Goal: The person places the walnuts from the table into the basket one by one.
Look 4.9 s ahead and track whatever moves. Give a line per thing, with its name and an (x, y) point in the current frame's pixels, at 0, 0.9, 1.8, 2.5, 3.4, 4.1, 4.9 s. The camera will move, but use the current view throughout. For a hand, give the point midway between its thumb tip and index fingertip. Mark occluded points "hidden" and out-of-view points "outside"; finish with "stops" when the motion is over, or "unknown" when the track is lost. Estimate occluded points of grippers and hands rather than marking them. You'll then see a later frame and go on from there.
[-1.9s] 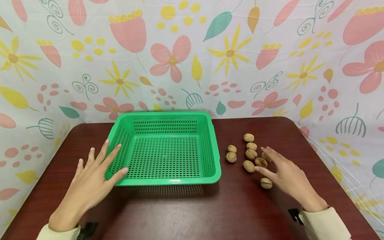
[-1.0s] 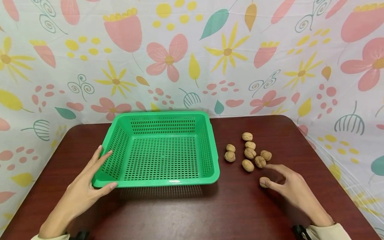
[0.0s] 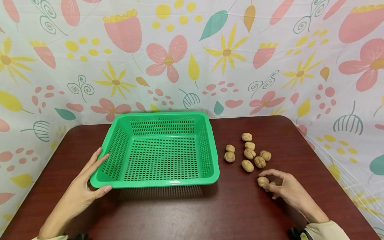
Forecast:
walnut: (263, 182) (246, 165) (170, 139) (137, 151) (132, 165) stops
right hand: (267, 181) (250, 165) (174, 140) (141, 151) (134, 165) (137, 156) (187, 126)

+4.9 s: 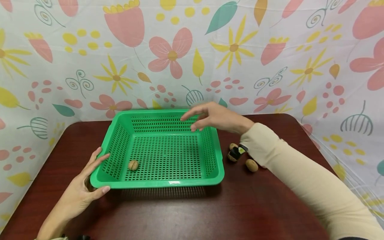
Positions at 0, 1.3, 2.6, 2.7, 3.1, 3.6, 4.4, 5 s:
walnut: (270, 155) (270, 155) (271, 153) (271, 153) (267, 149) (247, 139) (192, 131) (155, 131)
right hand: (192, 125) (277, 149) (275, 152) (275, 151) (271, 147) (252, 138) (197, 130) (159, 129)

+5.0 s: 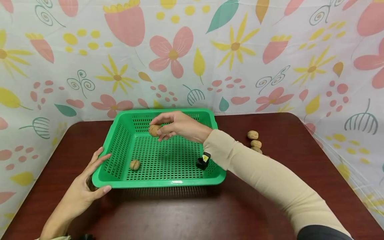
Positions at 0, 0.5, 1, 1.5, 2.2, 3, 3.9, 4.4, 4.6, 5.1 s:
walnut: (155, 131) (143, 137) (139, 147) (135, 151) stops
right hand: (159, 129) (147, 136) (141, 146) (137, 150) (139, 146) (188, 113) (272, 146) (275, 157) (273, 158) (272, 159)

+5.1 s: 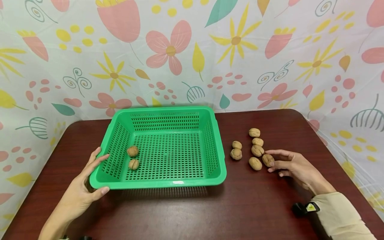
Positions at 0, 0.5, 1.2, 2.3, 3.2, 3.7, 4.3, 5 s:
walnut: (268, 160) (269, 160) (263, 151) (177, 121) (145, 128) (140, 135) (139, 137) (137, 138)
right hand: (274, 158) (274, 157) (268, 148) (182, 119) (149, 125) (144, 133) (143, 134) (144, 127)

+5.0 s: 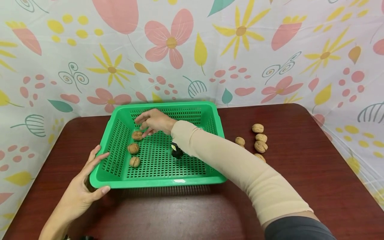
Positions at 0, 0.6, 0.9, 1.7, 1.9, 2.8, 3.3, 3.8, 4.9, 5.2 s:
walnut: (258, 128) (258, 128) (258, 128) (258, 128) (258, 128) (258, 128) (257, 128) (255, 118) (193, 113) (168, 122)
right hand: (144, 124) (184, 102) (224, 101) (269, 117) (270, 119) (263, 127) (261, 127) (259, 116) (196, 113) (171, 122)

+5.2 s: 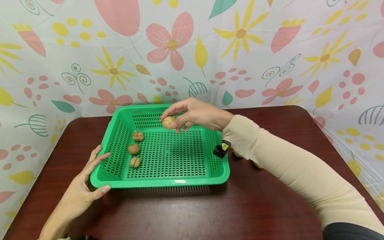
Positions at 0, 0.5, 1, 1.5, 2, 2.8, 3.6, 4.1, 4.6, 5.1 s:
walnut: (169, 123) (149, 144) (147, 156) (147, 160) stops
walnut: (259, 161) (259, 161) (259, 161) (259, 161) (259, 161) (259, 161) (259, 161) (258, 164) (257, 164) (254, 153)
right hand: (172, 123) (152, 143) (150, 155) (150, 159) (161, 138) (252, 134) (267, 157) (264, 161) (262, 162) (259, 150)

